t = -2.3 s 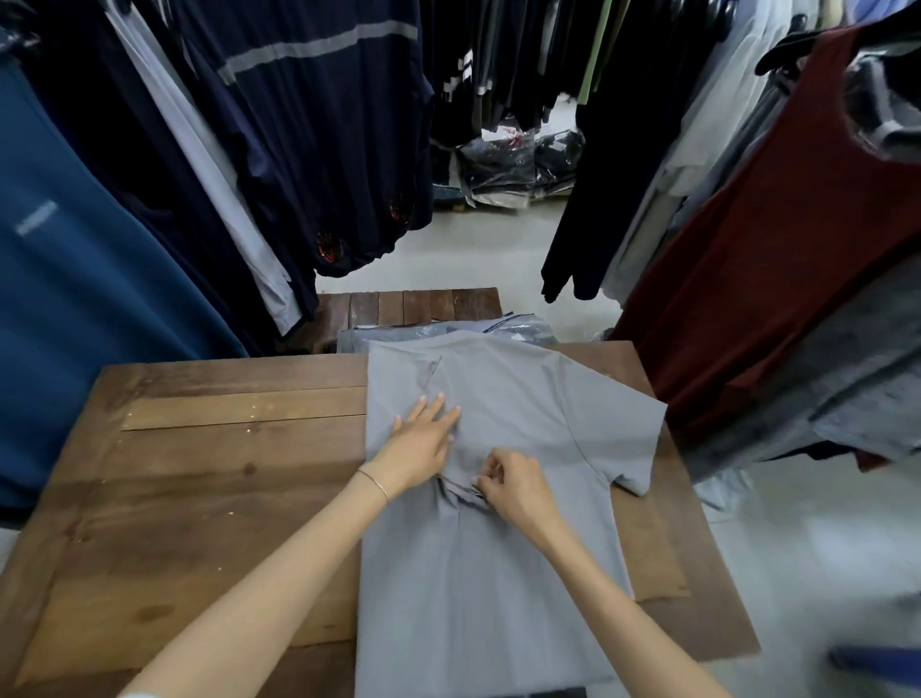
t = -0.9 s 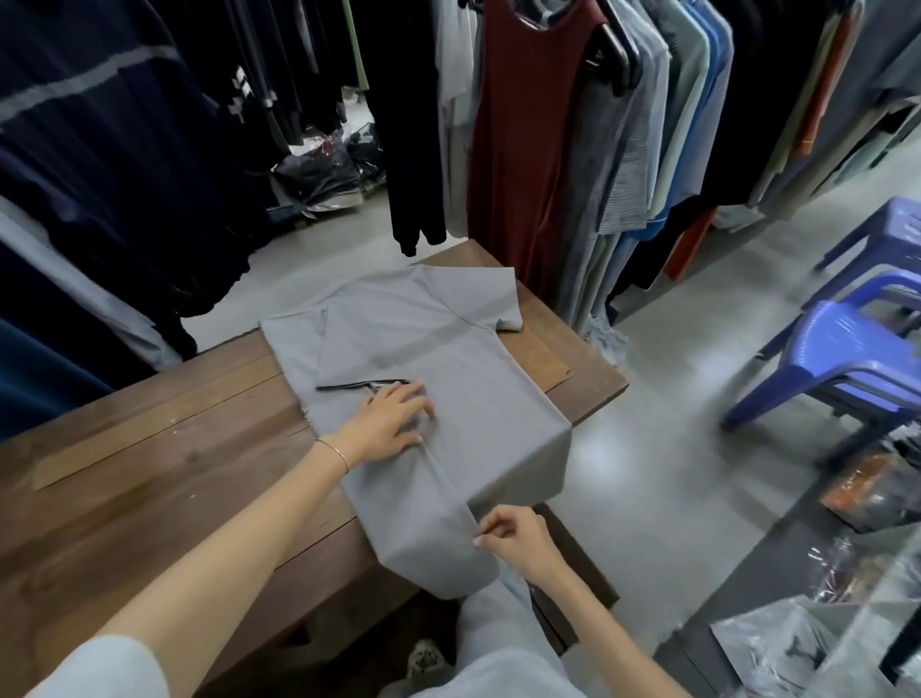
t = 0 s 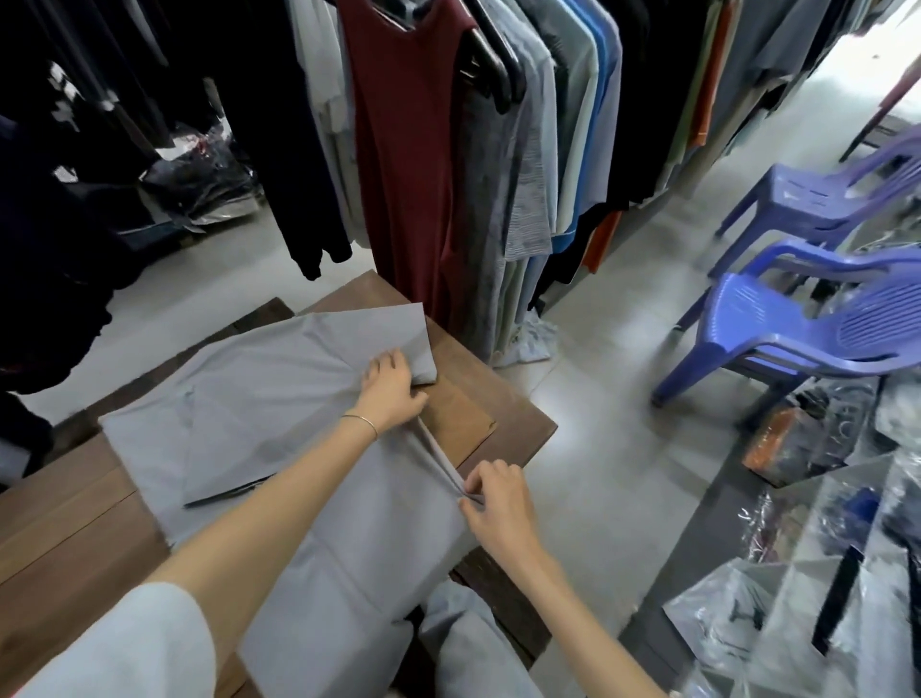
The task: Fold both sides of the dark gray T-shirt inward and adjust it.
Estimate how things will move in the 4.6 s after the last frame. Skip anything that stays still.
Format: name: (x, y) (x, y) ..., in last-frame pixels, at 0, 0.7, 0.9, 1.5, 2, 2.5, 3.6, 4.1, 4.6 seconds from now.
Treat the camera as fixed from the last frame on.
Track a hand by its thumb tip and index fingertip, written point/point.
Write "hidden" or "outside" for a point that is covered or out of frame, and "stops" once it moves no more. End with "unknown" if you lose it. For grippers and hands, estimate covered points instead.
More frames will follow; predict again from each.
gray T-shirt: (309, 482) (312, 469) (313, 484) (280, 521) (274, 533) (271, 554) (264, 535) (269, 506) (265, 503)
left hand: (418, 394)/(394, 363) (363, 334)/(369, 341) (324, 331)/(316, 346) (156, 440)/(160, 433) (190, 479)/(186, 478) (175, 500)/(162, 494) (238, 497)/(248, 484) (124, 463)/(123, 504) (101, 490)/(111, 504)
right hand: (462, 492)/(468, 490) (437, 491)/(459, 493) (432, 495)/(440, 490) (393, 564)/(370, 535) (361, 628)/(376, 600) (368, 660)/(375, 656) (324, 565)/(328, 548) (281, 409)/(279, 413) (246, 350)/(236, 345)

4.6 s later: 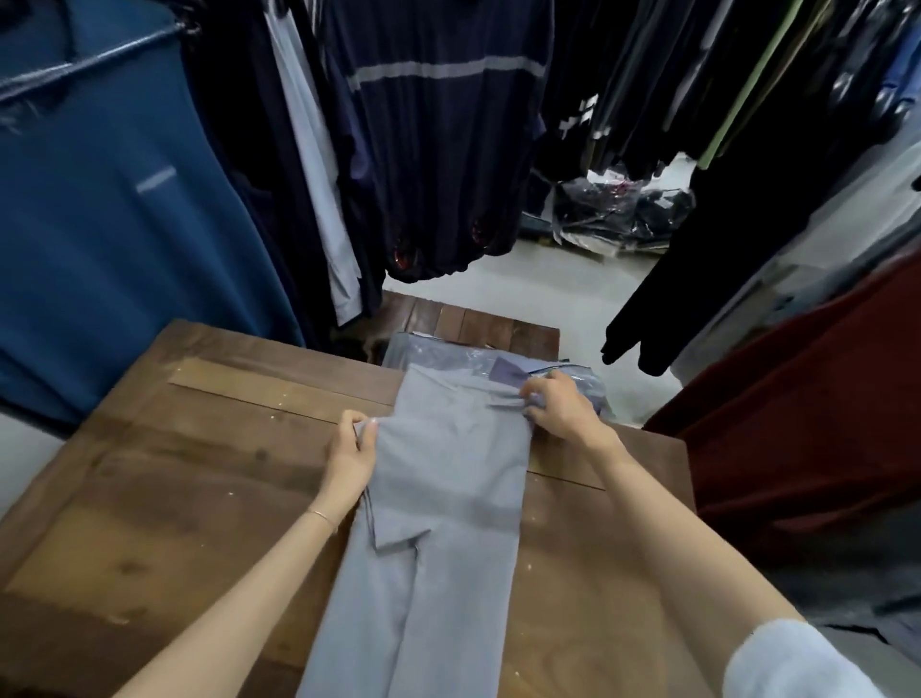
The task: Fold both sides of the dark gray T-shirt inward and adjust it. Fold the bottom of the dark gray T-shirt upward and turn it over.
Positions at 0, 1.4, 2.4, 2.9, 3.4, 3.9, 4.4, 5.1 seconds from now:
gray T-shirt: (429, 540) (438, 549) (434, 546) (431, 554) (424, 573) (406, 621) stops
left hand: (371, 420)/(367, 434) (423, 510)/(450, 480) (465, 507)/(462, 450) (466, 506)/(463, 450) (431, 649)/(442, 585) outside/(379, 654) outside outside
right hand: (527, 409)/(524, 396) (459, 433)/(470, 434) (483, 439)/(486, 403) (524, 428)/(534, 395) (455, 615)/(471, 568) outside outside outside

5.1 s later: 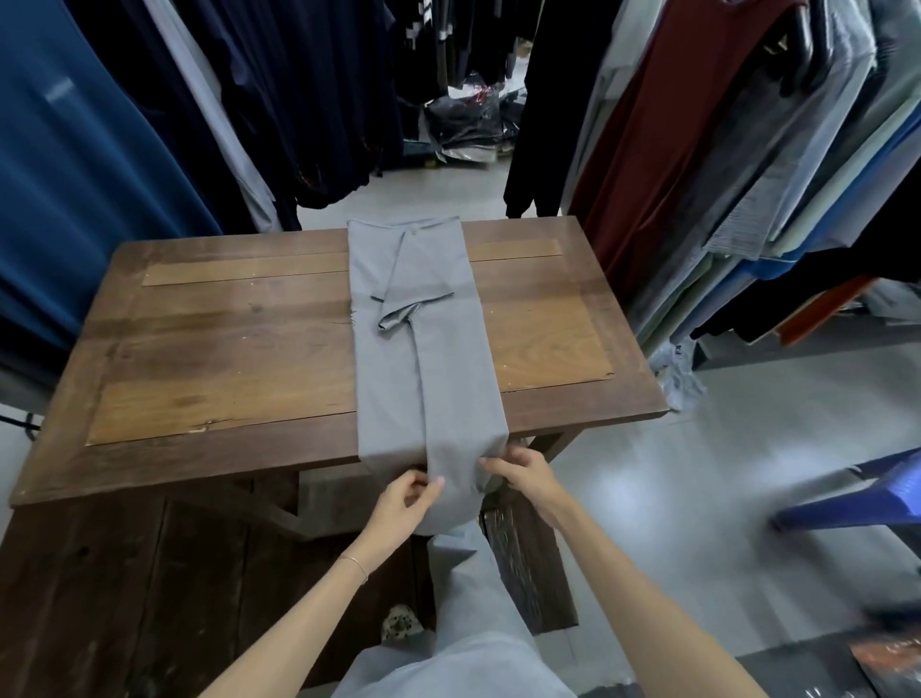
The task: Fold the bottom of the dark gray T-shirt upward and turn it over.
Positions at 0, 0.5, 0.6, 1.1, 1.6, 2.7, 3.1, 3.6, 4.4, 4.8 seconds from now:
gray T-shirt: (423, 363) (421, 367) (422, 368) (421, 368) (422, 361) (424, 382) (425, 393) (423, 402) (418, 331) (417, 331)
left hand: (438, 483)/(440, 489) (432, 493)/(431, 487) (429, 489)/(427, 478) (419, 525)/(418, 515) (385, 480)/(369, 468) (401, 529)/(391, 515) (412, 568)/(394, 541) (410, 582)/(414, 568) (351, 409)/(358, 414) (360, 418)/(363, 425)
right hand: (479, 462)/(481, 456) (481, 519)/(478, 508) (490, 527)/(482, 526) (472, 490)/(475, 472) (476, 458)/(482, 452) (463, 503)/(467, 495) (468, 556)/(469, 544) (485, 564)/(505, 589) (516, 392)/(513, 398) (495, 417)/(494, 424)

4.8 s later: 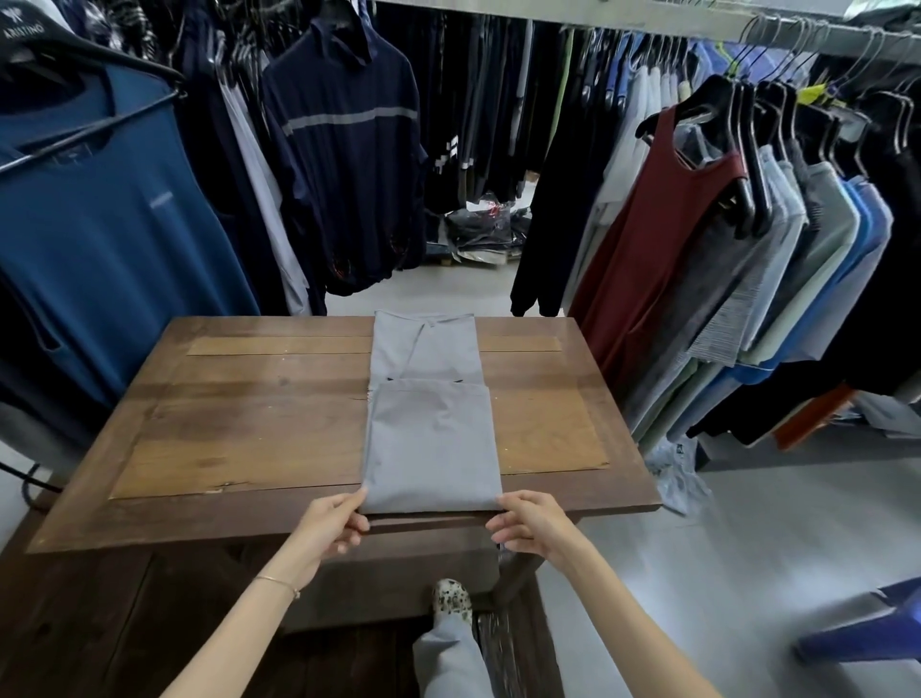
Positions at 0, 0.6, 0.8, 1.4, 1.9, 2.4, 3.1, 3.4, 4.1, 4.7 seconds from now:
left hand: (369, 488)/(371, 496) (372, 458)/(378, 466) (372, 483)/(376, 492) (372, 503)/(370, 508) (366, 512)/(366, 509) (364, 512)/(367, 513) (367, 524)/(368, 532) (366, 533)/(366, 535) (433, 474)/(424, 435) (376, 473)/(372, 444)
right hand: (495, 497)/(494, 505) (484, 463)/(478, 475) (489, 483)/(485, 496) (489, 495)/(486, 508) (492, 499)/(490, 514) (489, 504)/(486, 517) (492, 515)/(489, 527) (493, 516)/(489, 529) (440, 455)/(438, 436) (478, 465)/(483, 435)

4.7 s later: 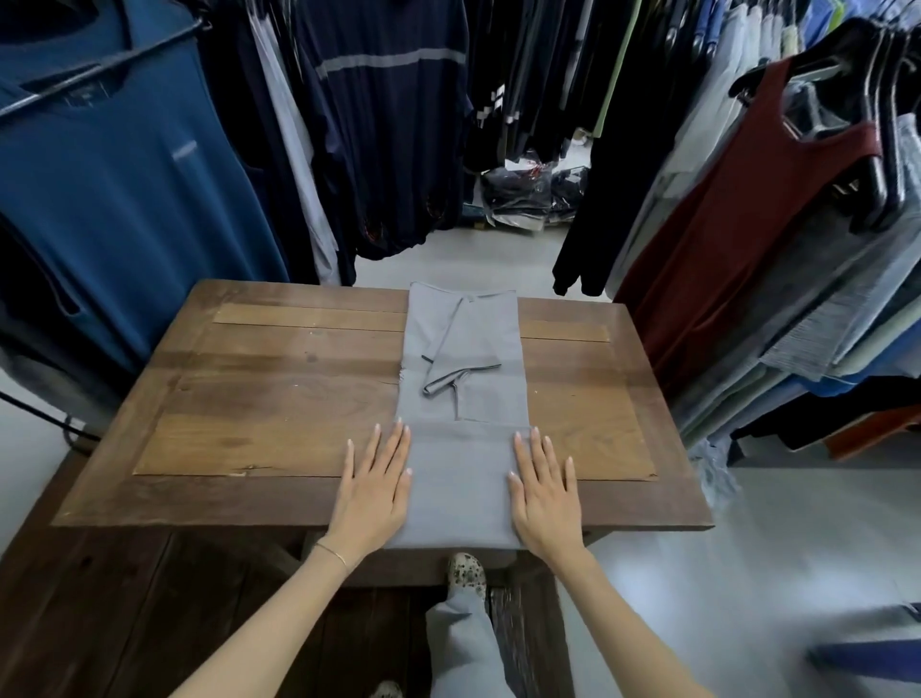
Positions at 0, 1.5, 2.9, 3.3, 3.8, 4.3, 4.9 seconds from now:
gray T-shirt: (462, 414) (461, 407) (447, 402) (445, 407) (446, 419) stops
left hand: (406, 469)/(401, 435) (387, 504)/(425, 466) (384, 402)/(384, 416) (376, 421)/(376, 436) (380, 440)/(375, 442) (438, 441)/(441, 412) (428, 450)/(418, 417)
right hand: (516, 471)/(522, 434) (540, 539)/(514, 496) (511, 405)/(508, 424) (510, 415)/(514, 435) (511, 432)/(520, 451) (463, 437)/(465, 421) (472, 447)/(484, 411)

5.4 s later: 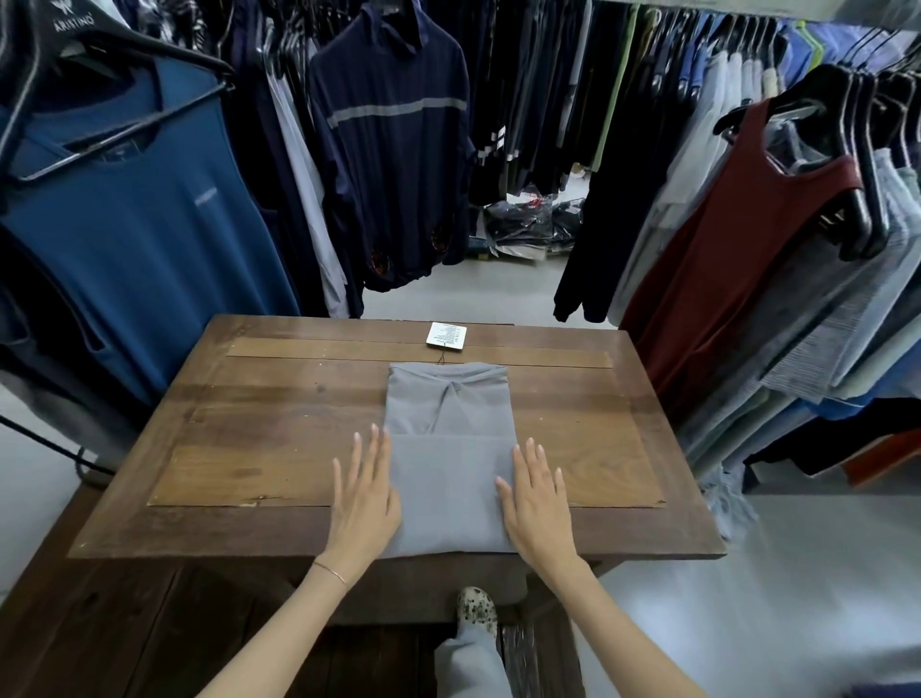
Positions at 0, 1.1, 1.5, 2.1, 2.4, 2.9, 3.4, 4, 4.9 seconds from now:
gray T-shirt: (450, 456) (451, 455) (447, 449) (450, 452) (448, 466) (455, 447) (447, 430) (452, 447) (452, 449)
left hand: (388, 479)/(380, 429) (446, 553)/(453, 495) (436, 538)/(447, 481) (402, 523)/(435, 496) (401, 527)/(414, 522) (397, 430)/(386, 458) (386, 409)/(387, 427) (390, 425)/(388, 439) (448, 437)/(441, 412)
right hand: (505, 474)/(516, 446) (462, 573)/(446, 505) (483, 565)/(469, 522) (531, 568)/(510, 512) (524, 529)/(509, 517) (512, 441)/(502, 430) (508, 401)/(504, 418) (515, 421)/(517, 444) (465, 434)/(475, 402)

